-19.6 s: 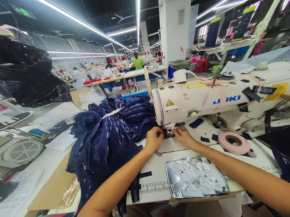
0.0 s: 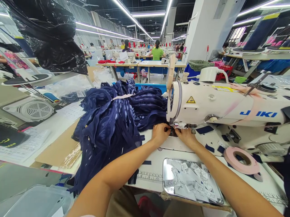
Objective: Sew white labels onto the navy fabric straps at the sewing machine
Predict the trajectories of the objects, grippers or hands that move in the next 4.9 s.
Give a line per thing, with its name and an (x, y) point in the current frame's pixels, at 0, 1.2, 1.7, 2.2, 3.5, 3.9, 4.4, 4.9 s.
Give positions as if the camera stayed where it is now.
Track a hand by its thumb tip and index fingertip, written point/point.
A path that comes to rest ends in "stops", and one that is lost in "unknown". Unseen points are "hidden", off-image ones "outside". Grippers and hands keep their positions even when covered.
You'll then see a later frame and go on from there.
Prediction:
left hand: (168, 130)/(171, 128) (164, 130)/(165, 131) (166, 128)/(166, 131) (163, 130)/(164, 132) (164, 126)/(166, 128) (164, 126)/(166, 128) (165, 124)/(169, 124) (164, 123)/(168, 123)

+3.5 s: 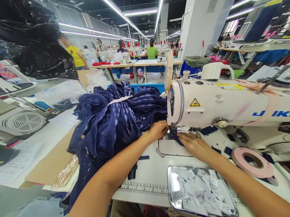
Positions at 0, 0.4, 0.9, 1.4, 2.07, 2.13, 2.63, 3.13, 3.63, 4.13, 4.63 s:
tied bundle of navy garments: (116, 119) (116, 119) (116, 119) (116, 119) (116, 119) (114, 123) (115, 123) (113, 122) (108, 130) (111, 134) (106, 120)
short navy fabric piece: (177, 138) (176, 138) (175, 137) (175, 135) (178, 137) (178, 137) (182, 135) stops
left hand: (165, 129)/(168, 131) (165, 129)/(167, 131) (166, 126)/(171, 126) (166, 126)/(170, 126) (152, 140)/(153, 140) (143, 132)/(145, 132) (122, 148)/(123, 150) (124, 146)/(125, 149) (123, 172)/(119, 174) (149, 149)/(149, 149) (155, 156)/(156, 162)
right hand: (187, 142)/(178, 140) (186, 142)/(178, 141) (184, 141)/(178, 141) (186, 138)/(180, 137) (189, 138)/(181, 137) (190, 138)/(181, 137) (156, 156)/(151, 155) outside (137, 148)/(140, 139) (143, 117)/(140, 119) (213, 148)/(206, 148)

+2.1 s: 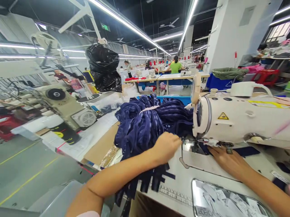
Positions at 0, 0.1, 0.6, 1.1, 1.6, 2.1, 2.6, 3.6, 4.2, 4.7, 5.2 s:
tied bundle of navy garments: (147, 125) (146, 125) (146, 125) (145, 124) (140, 130) (140, 134) (141, 121) (141, 123) stops
short navy fabric piece: (204, 148) (204, 148) (210, 147) stops
navy fabric strap: hidden hidden hidden hidden hidden hidden (179, 175) (203, 160) (198, 154) (173, 165) (194, 156)
small white label: hidden hidden hidden hidden hidden hidden hidden hidden (221, 157) (211, 157) (202, 157)
left hand: (177, 145)/(178, 145) (170, 136)/(171, 136) (151, 146)/(152, 148) (152, 144)/(154, 147) (151, 166)/(148, 166) (173, 153)/(173, 154) (181, 159)/(181, 166) (208, 160)/(203, 163) (207, 158)/(200, 159) (206, 166)/(203, 165) (206, 157)/(198, 160)
right hand: (219, 152)/(208, 150) (219, 152)/(208, 150) (181, 160)/(176, 159) (123, 199)/(127, 199) (163, 149)/(165, 143) (169, 123)/(165, 125) (248, 164)/(240, 162) (263, 209)/(260, 211) (237, 176)/(220, 160) (205, 163)/(187, 150) (205, 157)/(210, 161)

